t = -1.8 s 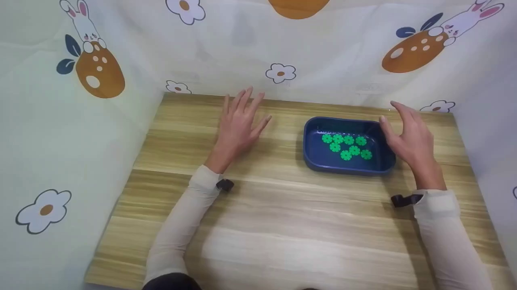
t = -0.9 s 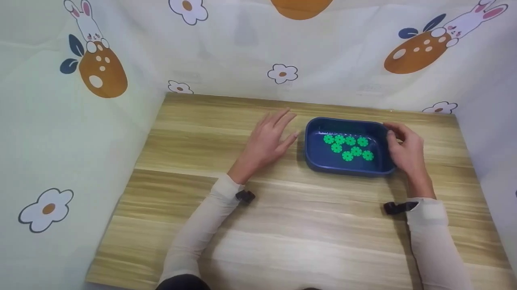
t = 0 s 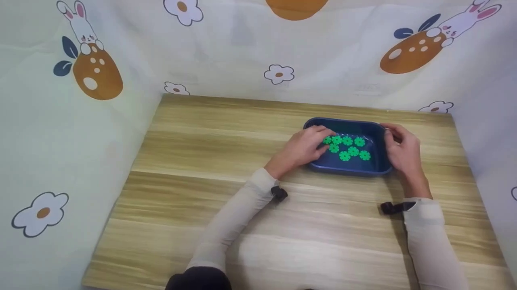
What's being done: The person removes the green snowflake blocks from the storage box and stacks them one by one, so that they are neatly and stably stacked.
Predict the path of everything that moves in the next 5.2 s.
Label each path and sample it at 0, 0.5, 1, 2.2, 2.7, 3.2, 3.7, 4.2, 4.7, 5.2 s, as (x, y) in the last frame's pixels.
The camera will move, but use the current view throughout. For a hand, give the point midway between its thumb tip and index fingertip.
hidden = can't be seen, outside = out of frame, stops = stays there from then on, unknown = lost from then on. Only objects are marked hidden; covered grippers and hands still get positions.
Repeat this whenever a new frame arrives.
green snowflake block: (327, 140) (329, 140) hidden (331, 137) (332, 132) (325, 126) (301, 126) (284, 131) (273, 137) (270, 142)
left hand: (329, 143) (327, 141) (325, 139) (330, 138) (332, 135) (326, 129) (300, 129) (284, 134) (271, 141) (268, 145)

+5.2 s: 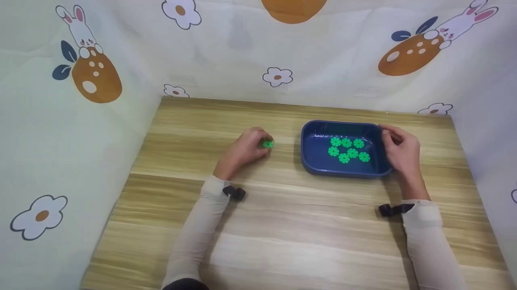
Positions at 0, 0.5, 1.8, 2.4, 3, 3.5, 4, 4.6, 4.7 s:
left hand: (267, 148) (266, 148) (316, 144) (330, 144) (335, 150) stops

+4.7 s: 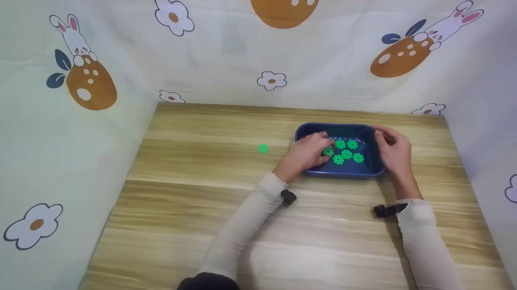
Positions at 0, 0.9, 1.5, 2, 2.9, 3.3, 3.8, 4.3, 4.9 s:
green snowflake block: (328, 151) (334, 141) (315, 135) (294, 136) (266, 140) (263, 145) stops
left hand: (329, 155) (334, 145) (314, 138) (293, 139) (265, 142) (262, 148) stops

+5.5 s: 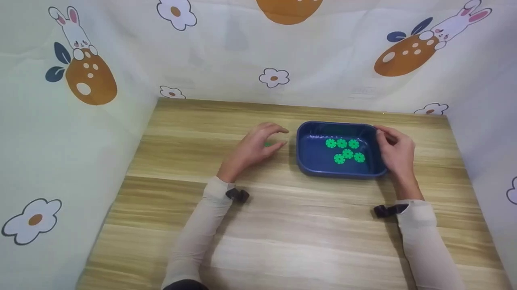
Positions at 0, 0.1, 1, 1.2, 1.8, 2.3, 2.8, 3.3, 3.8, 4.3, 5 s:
left hand: (283, 140) (289, 141) (329, 153) (337, 155) (343, 157) (341, 161) (337, 163) (336, 168) (334, 165) (334, 163) (337, 156)

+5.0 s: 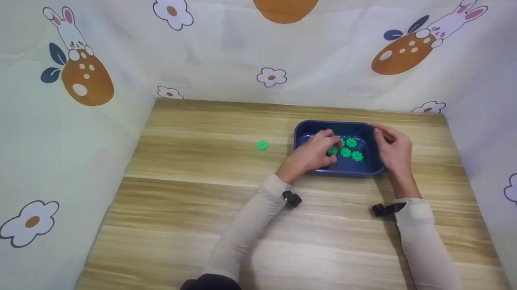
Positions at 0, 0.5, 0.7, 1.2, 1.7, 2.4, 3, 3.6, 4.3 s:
green snowflake block: (332, 151) (336, 137) (333, 137) (320, 134) (303, 135) (282, 128) (263, 139) (262, 143) (262, 144)
left hand: (335, 155) (338, 143) (336, 142) (322, 138) (304, 138) (282, 131) (264, 141) (262, 145) (264, 146)

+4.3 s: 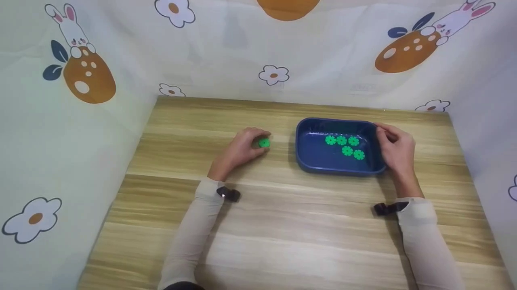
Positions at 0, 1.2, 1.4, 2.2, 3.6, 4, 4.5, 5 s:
left hand: (266, 144) (268, 141) (272, 139) (309, 142) (334, 142) (330, 145) (329, 147) (328, 149)

